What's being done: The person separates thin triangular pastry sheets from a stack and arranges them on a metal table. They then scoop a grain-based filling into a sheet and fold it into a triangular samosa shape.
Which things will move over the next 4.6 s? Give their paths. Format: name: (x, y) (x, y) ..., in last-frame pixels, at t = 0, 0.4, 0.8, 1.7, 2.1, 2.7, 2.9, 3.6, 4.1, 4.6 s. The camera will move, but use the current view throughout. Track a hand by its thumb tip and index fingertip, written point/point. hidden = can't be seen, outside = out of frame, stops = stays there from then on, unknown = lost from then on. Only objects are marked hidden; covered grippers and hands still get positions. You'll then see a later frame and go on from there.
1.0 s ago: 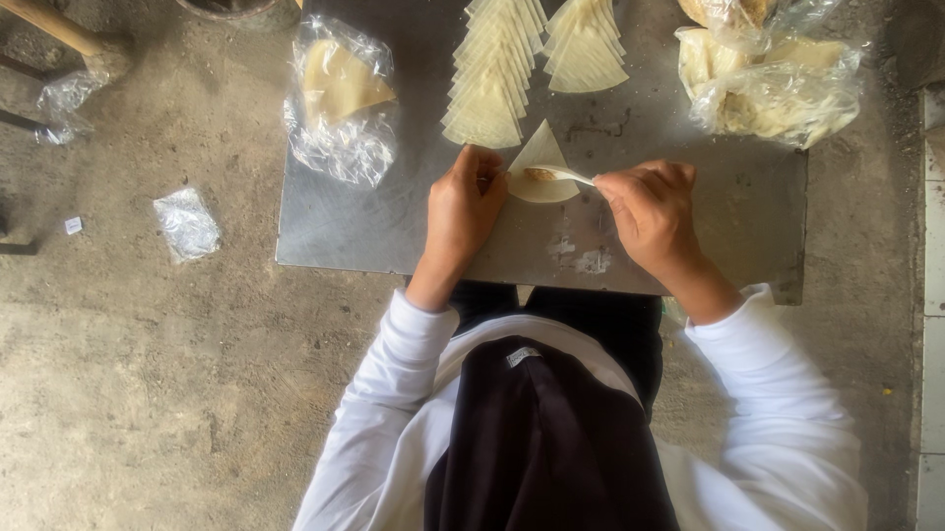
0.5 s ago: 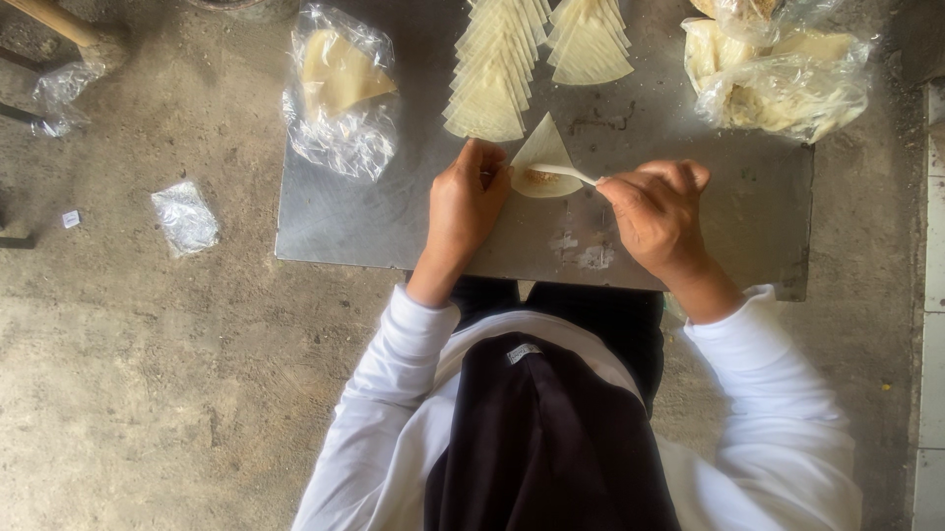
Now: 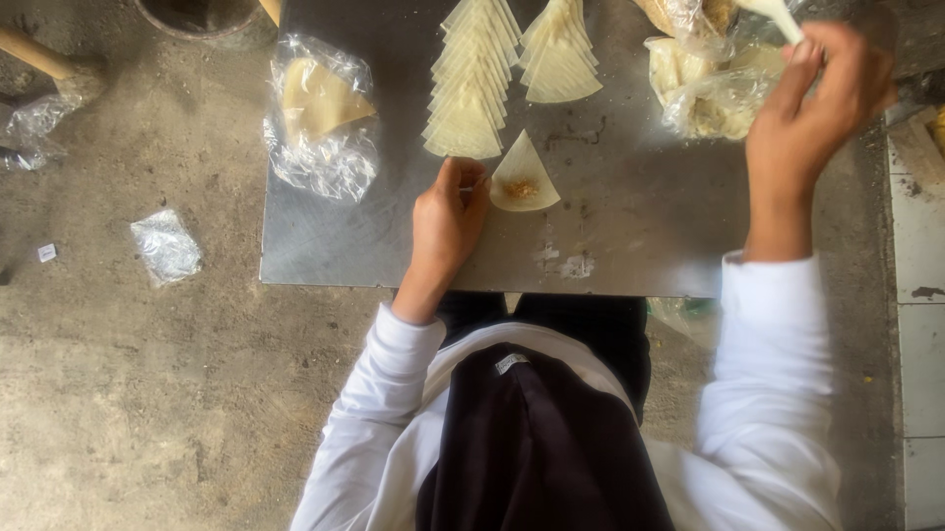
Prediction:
white plastic spoon: (774, 12) (722, 8) stops
left hand: (485, 180)/(475, 169) (487, 182)/(482, 171) (497, 188)/(499, 172) (517, 192)/(519, 181) (520, 210)/(521, 187) (520, 209)/(522, 187) (523, 204)/(521, 192) (524, 209)/(517, 190) (518, 189)/(505, 179) (517, 187)/(509, 176)
right hand: (806, 41)/(794, 17) (626, 125)/(632, 94) (555, 193)/(555, 185) (541, 192)/(541, 174) (535, 208)/(537, 190) (537, 195)/(537, 186) (537, 197)/(537, 188) (530, 208)/(535, 196) (525, 200)/(536, 190) (529, 191)/(536, 183)

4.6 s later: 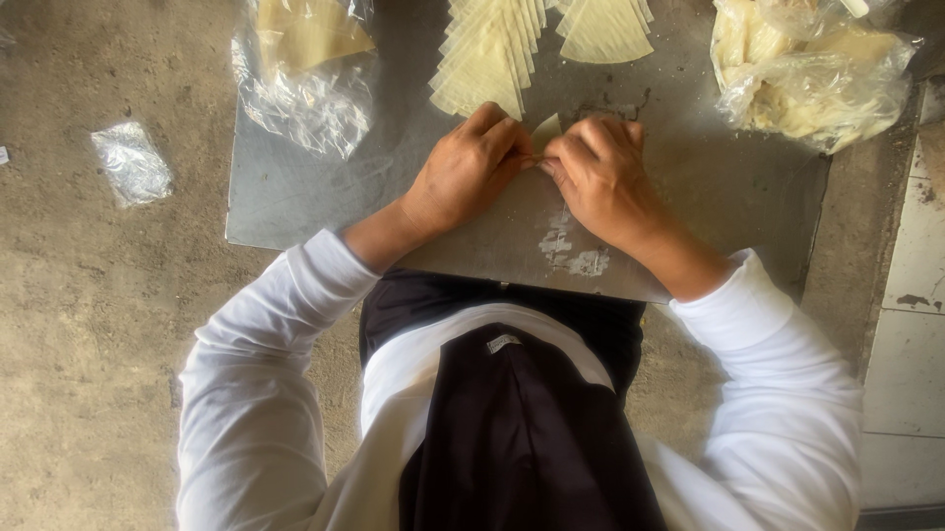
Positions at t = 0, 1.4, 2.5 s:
triangular pastry sheet with filling: (543, 145) (539, 126) (576, 115)
left hand: (529, 162)/(520, 149) (526, 127)/(522, 115) (530, 122)/(525, 91)
right hand: (541, 168)/(550, 159) (548, 142)/(552, 127) (592, 128)/(601, 119)

